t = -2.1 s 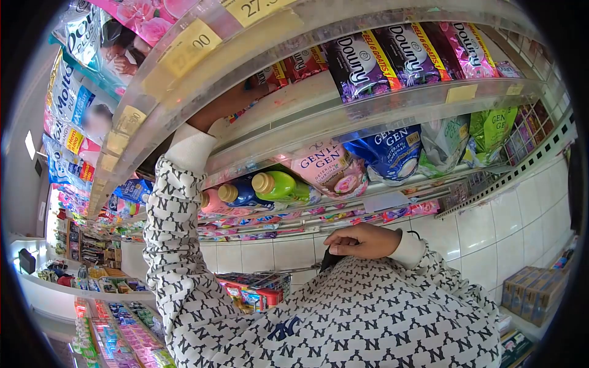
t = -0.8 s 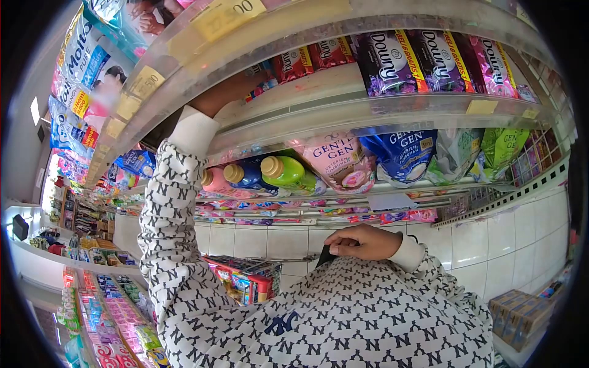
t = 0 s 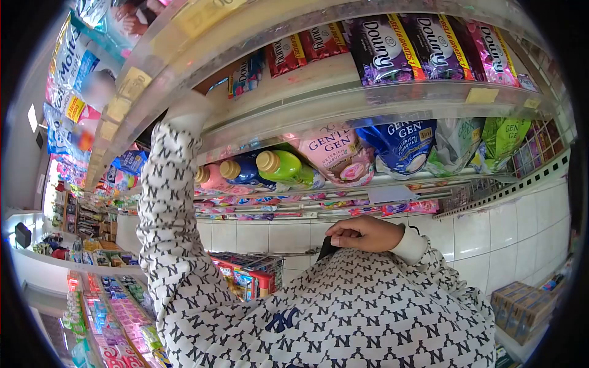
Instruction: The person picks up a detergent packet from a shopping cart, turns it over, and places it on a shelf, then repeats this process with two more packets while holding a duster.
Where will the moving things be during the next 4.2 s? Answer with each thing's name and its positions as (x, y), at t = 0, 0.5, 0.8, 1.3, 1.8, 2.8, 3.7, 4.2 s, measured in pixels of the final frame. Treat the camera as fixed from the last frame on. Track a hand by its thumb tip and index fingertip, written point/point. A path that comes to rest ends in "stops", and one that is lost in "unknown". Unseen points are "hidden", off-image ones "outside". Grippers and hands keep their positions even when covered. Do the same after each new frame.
left hand: (245, 60)/(241, 41) (249, 56)/(243, 38) (249, 51)/(243, 34) (252, 45)/(245, 30) (250, 43)/(243, 28) (272, 54)/(251, 22) (276, 45)/(245, 34) (199, 162)/(192, 129)
right hand: (336, 244)/(330, 237) (339, 245)/(332, 236) (341, 243)/(333, 234) (341, 243)/(334, 234) (342, 241)/(335, 233) (339, 248)/(332, 239) (341, 254)/(334, 245) (335, 257)/(329, 250)

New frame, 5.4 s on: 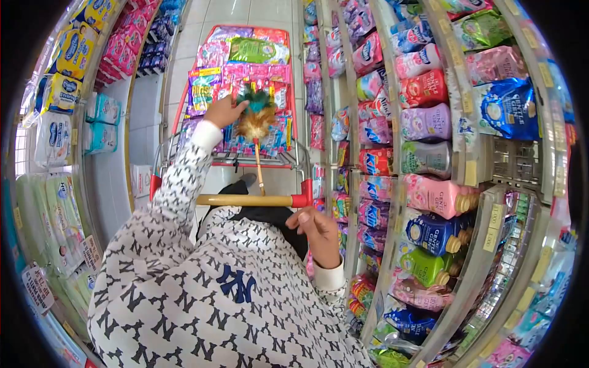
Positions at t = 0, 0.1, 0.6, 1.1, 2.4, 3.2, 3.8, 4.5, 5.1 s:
green and brown feather duster: (256, 118) (257, 118) (288, 127) (338, 152) (366, 253) (350, 295) (387, 235) (364, 174) (397, 207)
red Downy packet: (236, 81) (236, 81) (236, 81) (249, 99) (362, 284) (344, 316) (366, 267) (408, 212) (400, 201)
left hand: (246, 103)/(234, 104) (256, 104)/(239, 104) (279, 103)/(282, 109) (241, 98)/(237, 84) (315, 183)/(347, 215) (328, 236)/(335, 260) (346, 208)/(344, 221) (363, 150)/(370, 175) (364, 136)/(371, 164)
right hand: (299, 214)/(293, 219) (295, 203)/(292, 202) (270, 182)/(269, 178) (319, 199)/(317, 198) (329, 274)/(328, 270) (311, 301)/(306, 298) (340, 245)/(333, 247) (339, 217)/(338, 215) (363, 229)/(358, 227)

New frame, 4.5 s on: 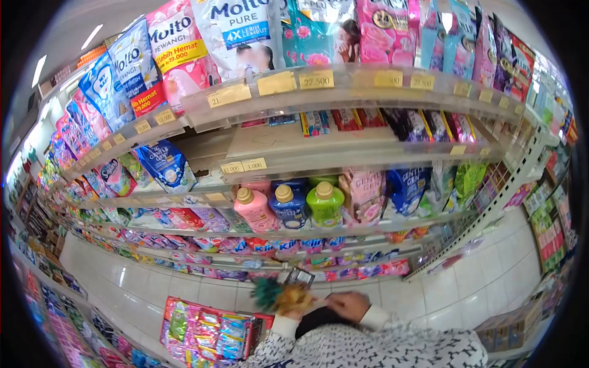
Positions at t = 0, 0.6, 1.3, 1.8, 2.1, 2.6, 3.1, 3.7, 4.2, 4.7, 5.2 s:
green and brown feather duster: (283, 298) (313, 252) (269, 311) (298, 254) (280, 294) (288, 267) (209, 314) (218, 325) stops
red Downy packet: (299, 279) (289, 288) (304, 293) (311, 294) (293, 285) (280, 290) (219, 301) (292, 295) (340, 253) (354, 159) (356, 123)
left hand: (270, 287)/(293, 275) (259, 287)/(284, 275) (271, 297)/(287, 285) (297, 292)/(311, 287) (265, 293)/(287, 279) (249, 298)/(271, 281) (220, 310)/(210, 296) (290, 300)/(288, 287) (335, 268)/(324, 232) (352, 166)/(347, 135) (356, 116)/(350, 101)
right hand: (328, 304)/(329, 301) (343, 273)/(345, 274) (318, 307)/(310, 295) (318, 292)/(319, 293) (324, 301)/(324, 297) (324, 285)/(325, 284) (266, 326)/(259, 320) (309, 300)/(302, 293) (356, 261)/(353, 249) (352, 276)/(343, 275) (377, 263)/(369, 258)

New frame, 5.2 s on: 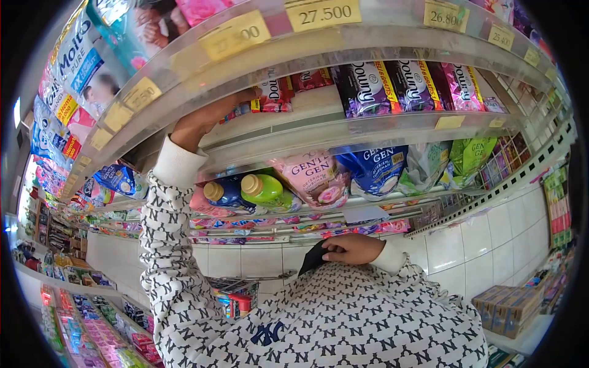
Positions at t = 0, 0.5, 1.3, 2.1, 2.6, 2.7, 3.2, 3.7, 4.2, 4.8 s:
left hand: (261, 90)/(254, 68) (299, 106)/(290, 78) (277, 101)/(286, 71) (277, 96)/(288, 67) (250, 162)/(256, 120) (232, 194)/(236, 148) (164, 283)/(164, 279) (226, 314)/(228, 317) (221, 302)/(224, 299) (211, 318)/(204, 326)
right hand: (326, 260)/(325, 248) (339, 265)/(334, 254) (355, 257)/(351, 247) (354, 257)/(349, 248) (348, 265)/(344, 256) (343, 271)/(339, 262) (283, 279)/(285, 284) (229, 314)/(228, 310) (227, 307)/(222, 301) (217, 298)/(215, 292)

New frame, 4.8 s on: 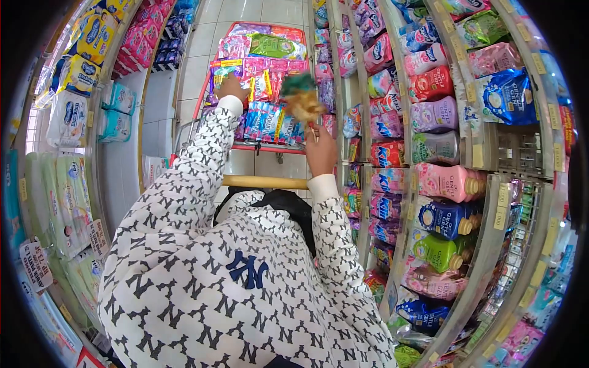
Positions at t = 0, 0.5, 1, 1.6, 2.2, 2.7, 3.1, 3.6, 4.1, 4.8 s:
green and brown feather duster: (302, 98) (370, 144) (416, 194) (359, 197) (376, 208) (404, 211) (361, 178) (391, 210) (340, 200) (407, 222)
red Downy packet: (255, 86) (269, 81) (367, 192) (359, 193) (364, 196) (356, 214) (341, 206) (353, 185) (364, 191) (353, 193)
left hand: (249, 91)/(231, 77) (253, 79)/(255, 78) (343, 182)/(361, 181) (345, 146)/(375, 181) (344, 147)/(372, 182) (357, 176)/(363, 202) (346, 221)/(358, 201) (336, 146)/(367, 172) (334, 166)/(354, 192) (345, 180)/(367, 185)
right hand: (310, 132)/(318, 129) (358, 171)/(350, 167) (376, 205)/(375, 203) (354, 241)/(355, 236) (357, 247)/(359, 242) (362, 228)/(357, 232) (340, 219)/(342, 216) (367, 245)/(367, 240) (348, 239)/(349, 236) (378, 252)/(376, 249)

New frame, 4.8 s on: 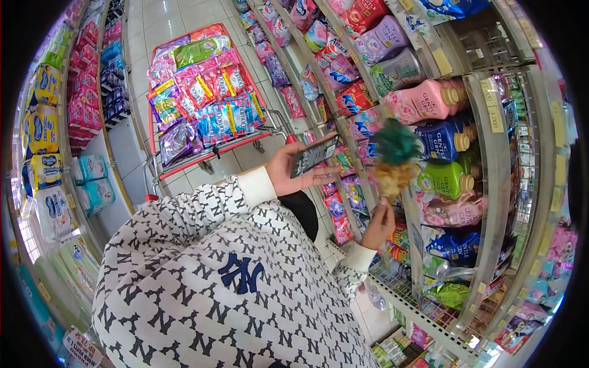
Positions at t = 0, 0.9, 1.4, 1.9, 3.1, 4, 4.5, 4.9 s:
green and brown feather duster: (394, 161) (306, 167) (347, 144) (253, 87) (328, 152) hidden hidden hidden
red Downy packet: (314, 155) (319, 139) (307, 158) (323, 174) (412, 207) (517, 197) (512, 208) (509, 215)
left hand: (306, 145)/(335, 140) (262, 120)/(310, 133) (289, 124)/(321, 136) (318, 149)/(335, 157) (403, 211)/(419, 188) (542, 185)/(540, 181) (525, 179)/(533, 177) (516, 208)/(520, 206)
right hand: (380, 202)/(377, 200) (345, 201)/(344, 198) (355, 185)/(353, 182) (294, 155)/(293, 145) (403, 226)/(419, 212) (417, 257)/(418, 245) (411, 259)/(408, 246) (411, 257)/(407, 245)

